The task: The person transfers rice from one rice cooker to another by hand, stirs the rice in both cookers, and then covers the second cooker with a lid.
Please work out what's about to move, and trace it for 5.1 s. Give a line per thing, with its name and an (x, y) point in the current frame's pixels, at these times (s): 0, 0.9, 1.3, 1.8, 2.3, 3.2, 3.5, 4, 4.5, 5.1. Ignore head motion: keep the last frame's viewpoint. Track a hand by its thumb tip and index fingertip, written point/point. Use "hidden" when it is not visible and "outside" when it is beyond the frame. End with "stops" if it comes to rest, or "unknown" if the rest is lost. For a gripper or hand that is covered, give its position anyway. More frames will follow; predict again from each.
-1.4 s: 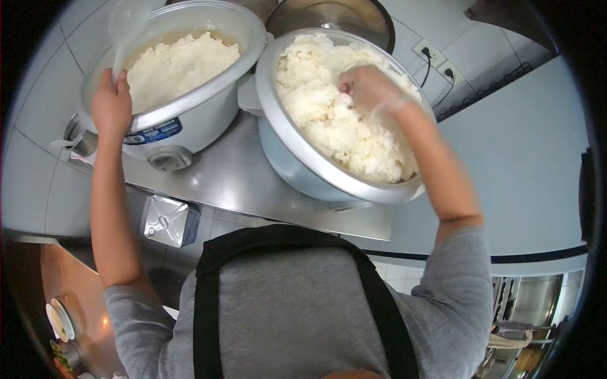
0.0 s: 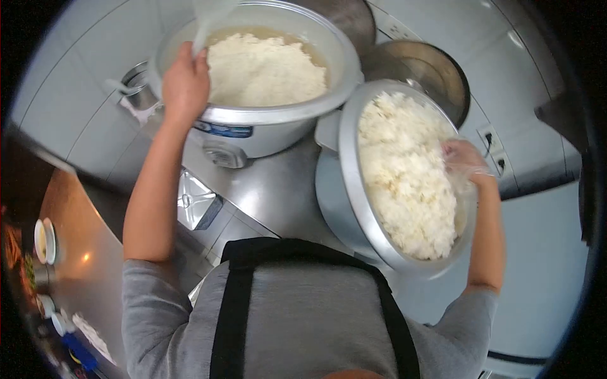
white plastic rice paddle: (209, 15) (218, 10) (217, 10) (221, 11) (192, 4) (136, 79) (135, 81) stops
steel rice cooker lid with white handle: (417, 78) (431, 82) (464, 142) (440, 189) (421, 167) stops
inner cooker pot partly filled with rice: (261, 62) (261, 62) (261, 62) (261, 62) (261, 62) (261, 62) (261, 62) (261, 62) (252, 74) (262, 77)
left hand: (204, 51)/(196, 49) (206, 53)/(198, 48) (209, 52)/(205, 52) (210, 56)/(206, 56) (175, 51)/(172, 42) (125, 86)/(128, 80) (157, 38)/(145, 16) (299, 195)/(305, 171) (163, 49)/(174, 40) (161, 51)/(172, 39)
right hand: (444, 160)/(444, 155) (484, 89)/(486, 80) (491, 207)/(507, 182) (408, 260)/(429, 230) (444, 261)/(463, 235) (467, 252)/(482, 198) (509, 219)/(468, 97) outside (284, 36)/(301, 41) (196, 84)/(209, 78)

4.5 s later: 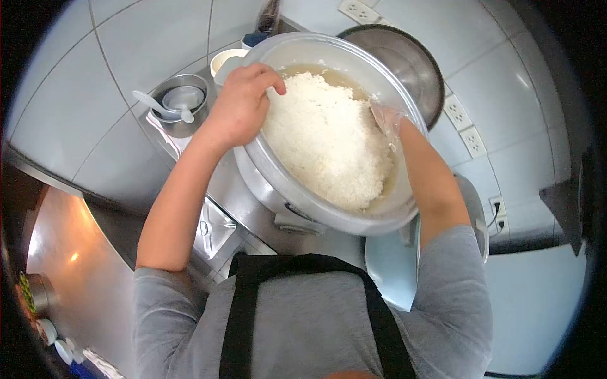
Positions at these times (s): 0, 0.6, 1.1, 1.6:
inner cooker pot partly filled with rice: (327, 135) (330, 135) (332, 136) (387, 93)
left hand: (257, 96)/(276, 88) (256, 98)/(273, 85) (264, 116)/(233, 90) (248, 121)/(227, 84)
right hand: (365, 100)/(374, 104) (289, 153)/(291, 137) (402, 111)/(414, 107) (497, 75)/(482, 53)

